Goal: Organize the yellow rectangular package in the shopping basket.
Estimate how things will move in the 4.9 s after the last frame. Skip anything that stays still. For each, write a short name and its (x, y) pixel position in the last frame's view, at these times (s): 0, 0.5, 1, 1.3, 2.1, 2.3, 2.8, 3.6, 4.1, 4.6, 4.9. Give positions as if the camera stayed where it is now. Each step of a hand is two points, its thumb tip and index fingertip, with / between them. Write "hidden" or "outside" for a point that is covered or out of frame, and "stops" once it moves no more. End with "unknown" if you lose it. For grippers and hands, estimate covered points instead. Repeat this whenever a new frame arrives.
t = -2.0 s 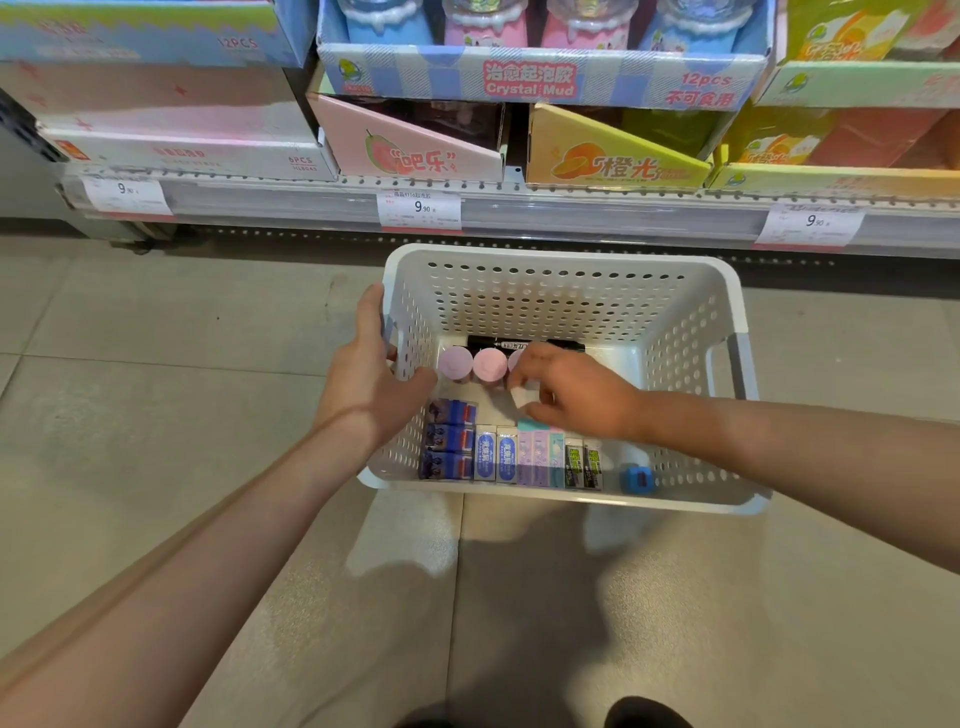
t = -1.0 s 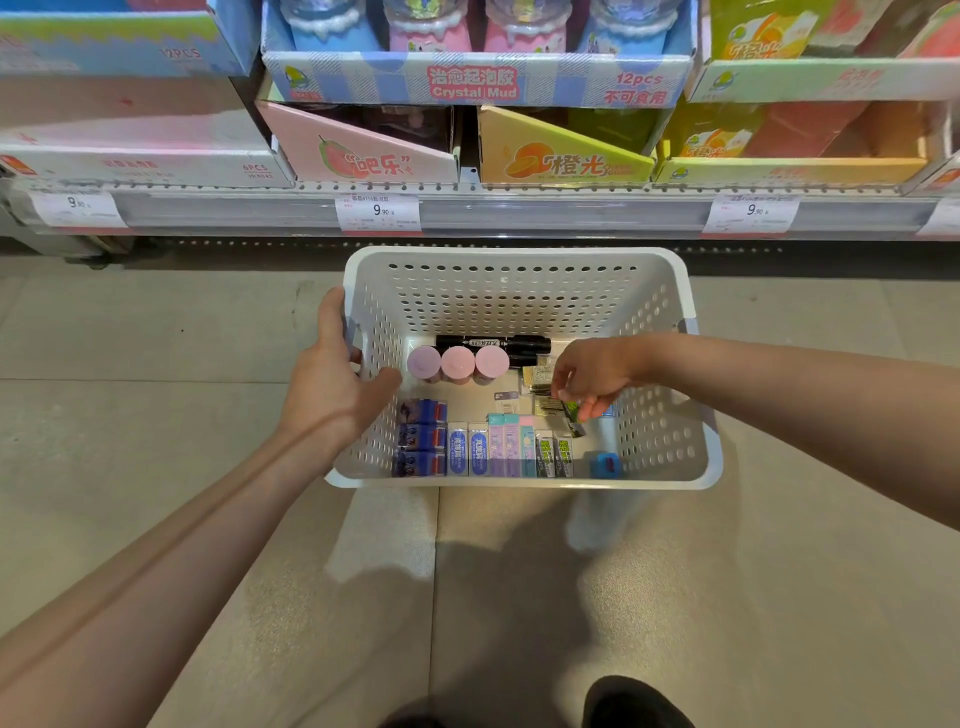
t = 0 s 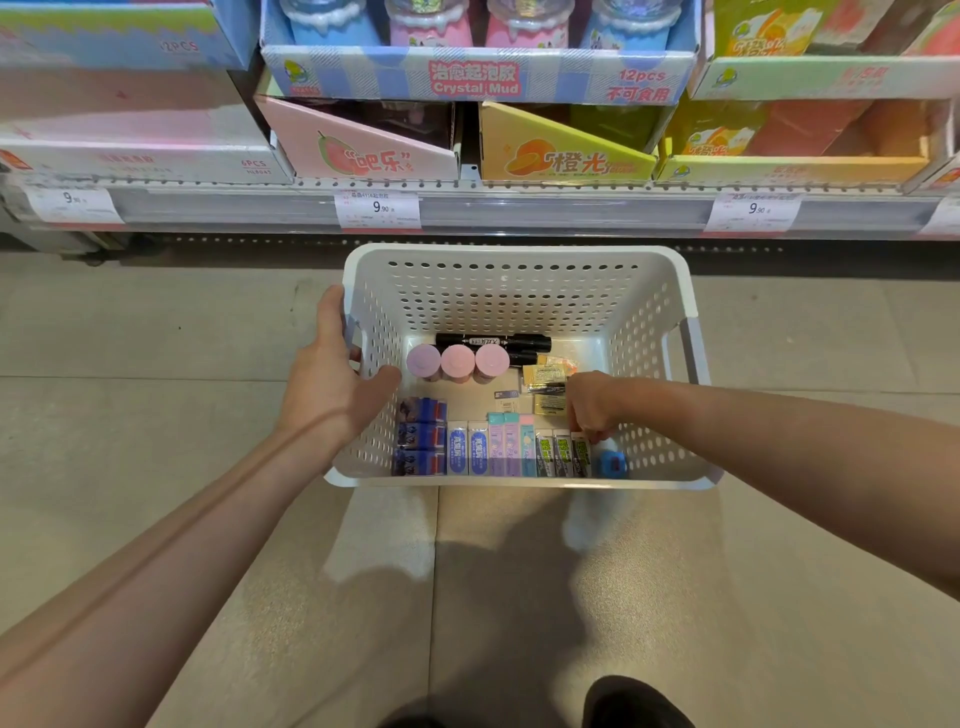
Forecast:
green and black wrapped eraser: (546, 389) (546, 389) (546, 389) (546, 389) (546, 389) (546, 389) (546, 389) (546, 389) (546, 389) (524, 380) (540, 389)
right hand: (588, 438)/(582, 428) (583, 399)/(576, 394) (537, 381)/(532, 354) (539, 386)/(533, 350) (565, 350)/(544, 345) (588, 349)/(555, 344) (591, 342)/(576, 336) (594, 348)/(568, 337) (539, 377)/(541, 370) (527, 388)/(531, 376) (533, 389)/(529, 372)

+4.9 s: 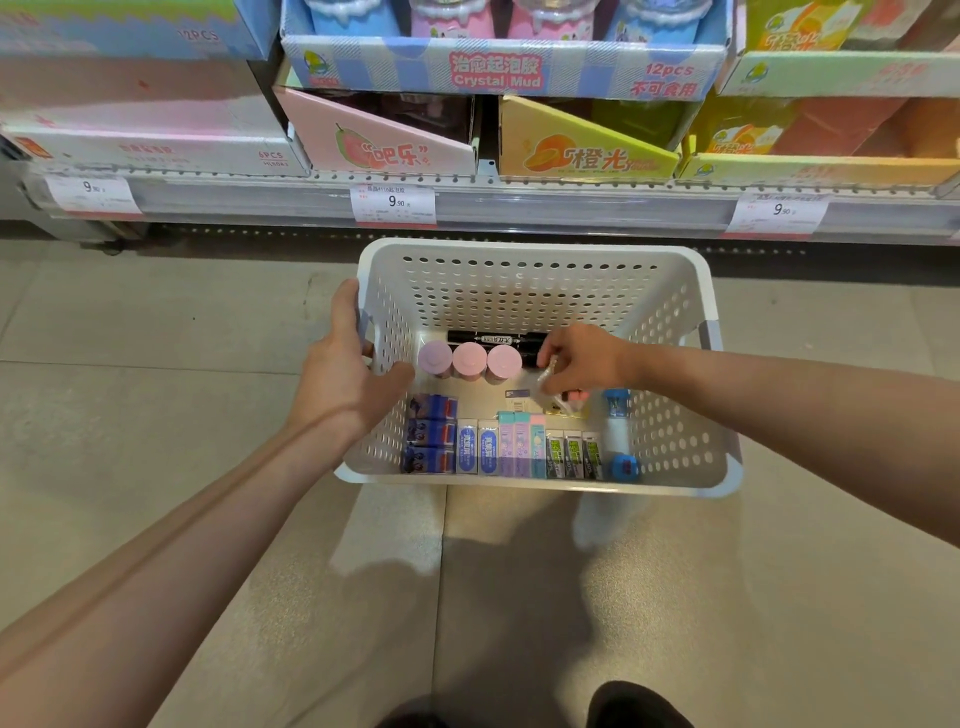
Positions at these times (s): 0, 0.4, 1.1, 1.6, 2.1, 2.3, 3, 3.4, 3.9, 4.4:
green and black wrapped eraser: (552, 389) (562, 434) (596, 447) (596, 461) (595, 464) (596, 469) (562, 462) (541, 464) (530, 400) (564, 424)
small blue cube sharpener: (624, 467) (624, 467) (624, 467) (624, 467) (624, 467) (632, 485) (596, 482) (570, 480) (558, 407) (520, 389)
left hand: (404, 361)/(363, 276) (402, 360)/(368, 280) (405, 362)/(368, 279) (408, 360)/(375, 282) stops
right hand: (545, 389)/(542, 372) (556, 419)/(556, 413) (583, 425)/(596, 424) (584, 443)/(588, 435) (582, 441)/(596, 440) (586, 447)/(600, 445) (562, 442)/(567, 472) (541, 449)/(535, 459) (535, 380)/(529, 386) (557, 403)/(559, 407)

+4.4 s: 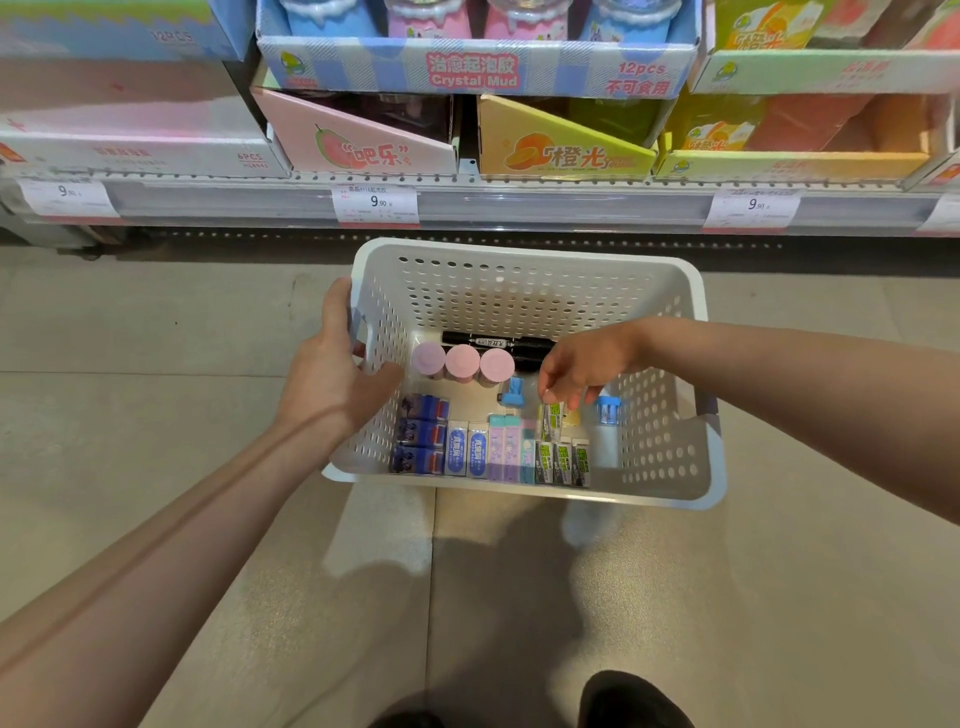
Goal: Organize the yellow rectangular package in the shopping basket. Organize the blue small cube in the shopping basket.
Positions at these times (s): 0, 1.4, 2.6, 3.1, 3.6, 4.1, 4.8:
green and black wrapped eraser: (550, 419) (601, 446) stops
yellow rectangular package: (570, 416) (570, 416) (570, 416) (570, 416) (570, 416) (570, 416) (539, 400)
left hand: (392, 360)/(363, 286) (382, 362)/(344, 282) stops
right hand: (543, 399)/(545, 403) (593, 425)/(590, 417) (551, 364)/(553, 344) (556, 358)/(554, 348) (556, 347)/(545, 340) (563, 349)/(553, 349) (540, 401)/(553, 391)

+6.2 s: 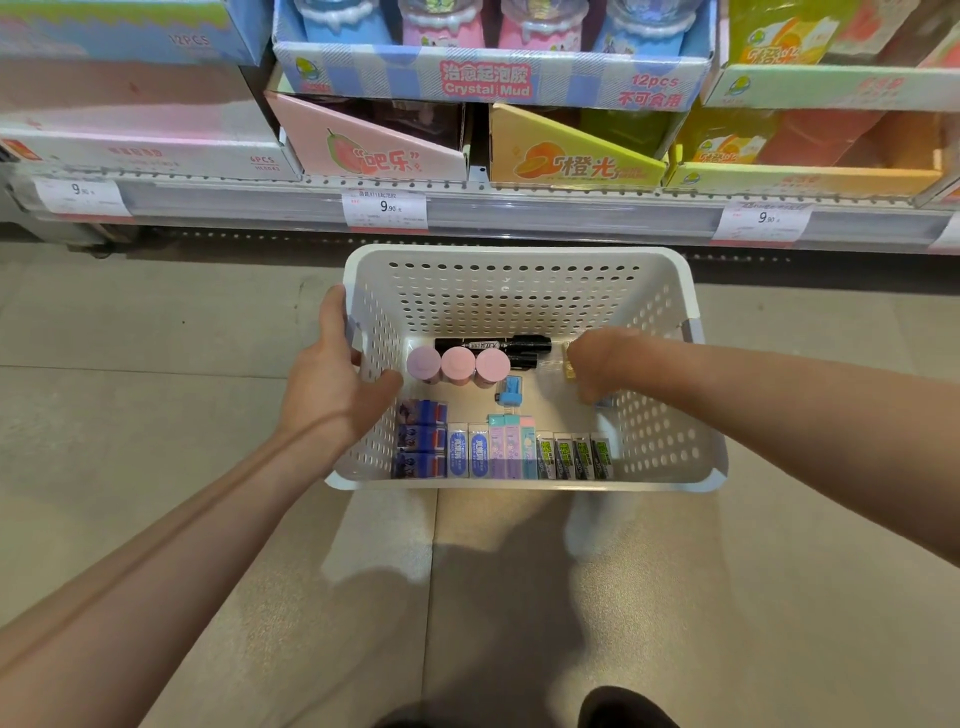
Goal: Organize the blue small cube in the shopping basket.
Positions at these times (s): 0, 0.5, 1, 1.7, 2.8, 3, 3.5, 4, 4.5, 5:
yellow rectangular package: (570, 368) hidden hidden (573, 374) (581, 387) (581, 391) hidden hidden hidden hidden
small blue cube sharpener: (603, 403) (603, 403) (603, 403) (603, 403) (603, 403) (603, 403) (544, 402) (542, 401) (543, 378) (541, 386)
right hand: (588, 384)/(591, 377) (574, 399)/(567, 374) (544, 383)/(545, 361) (582, 371)/(574, 376) (576, 372)/(567, 373) (577, 378)/(567, 379) (541, 416)/(538, 377) (542, 416)/(542, 387) (537, 395)/(535, 368) (540, 395)/(533, 374)

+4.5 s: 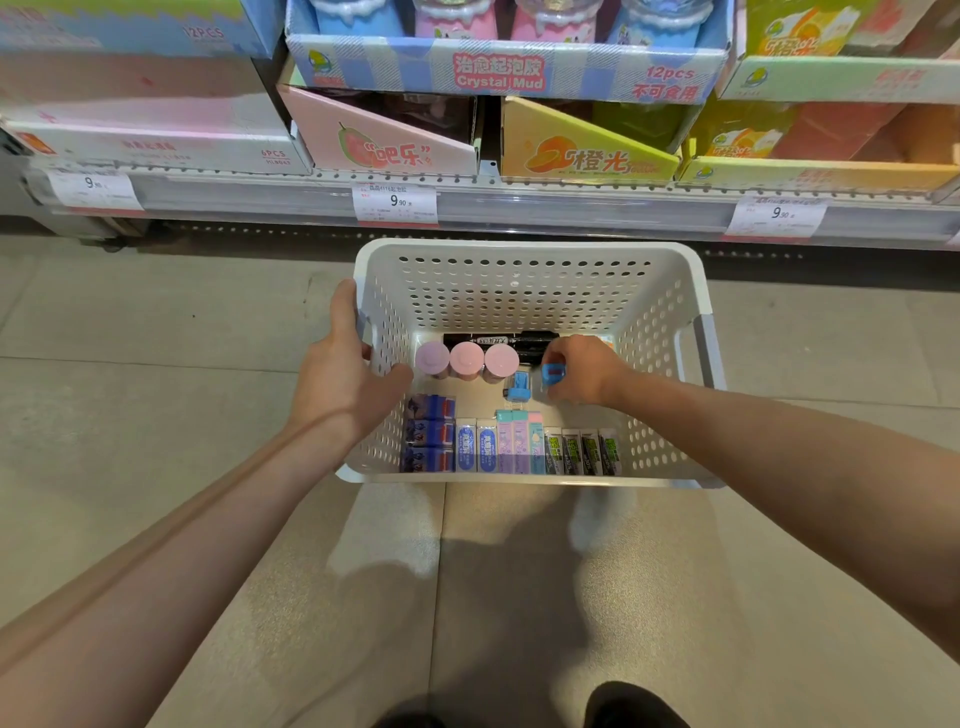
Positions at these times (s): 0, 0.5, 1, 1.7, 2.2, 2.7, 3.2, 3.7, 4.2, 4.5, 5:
small blue cube sharpener: (518, 386) (518, 386) (518, 387) (536, 372) (540, 361) (545, 342) (539, 361) (533, 368) (535, 374) (534, 380) (537, 384)
right hand: (545, 391)/(544, 364) (548, 391)/(542, 370) (516, 402)/(526, 358) (537, 394)/(546, 364) (537, 354)/(517, 351) (530, 363)/(533, 340) (533, 372)/(532, 355) (526, 381)/(529, 362) (528, 387)/(532, 370) (527, 393)/(531, 375) (549, 374)/(546, 327)

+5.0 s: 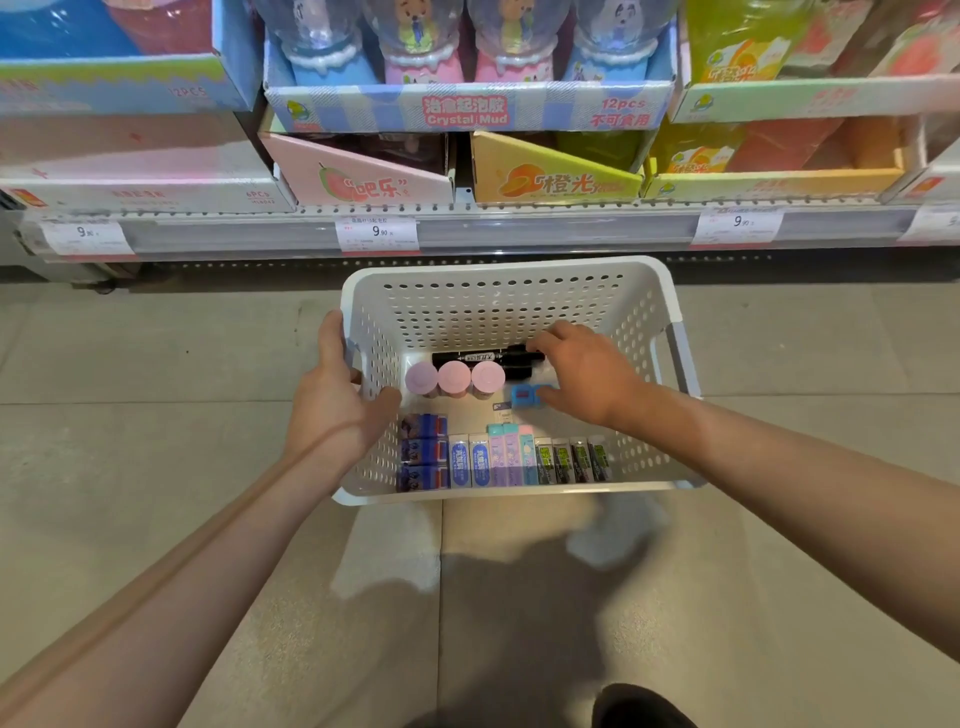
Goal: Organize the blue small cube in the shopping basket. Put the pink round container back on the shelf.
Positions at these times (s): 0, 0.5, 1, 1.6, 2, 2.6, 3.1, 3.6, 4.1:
white perforated plastic basket: (516, 378) (510, 379) (510, 384) (485, 310) outside hidden hidden hidden hidden
left hand: (391, 385)/(347, 309) (372, 401)/(363, 355) (363, 427)/(379, 363) (227, 367)/(295, 272) unknown
right hand: (535, 387)/(529, 342) (640, 388)/(631, 318) (672, 392)/(650, 319) (712, 310)/(690, 195) outside unknown

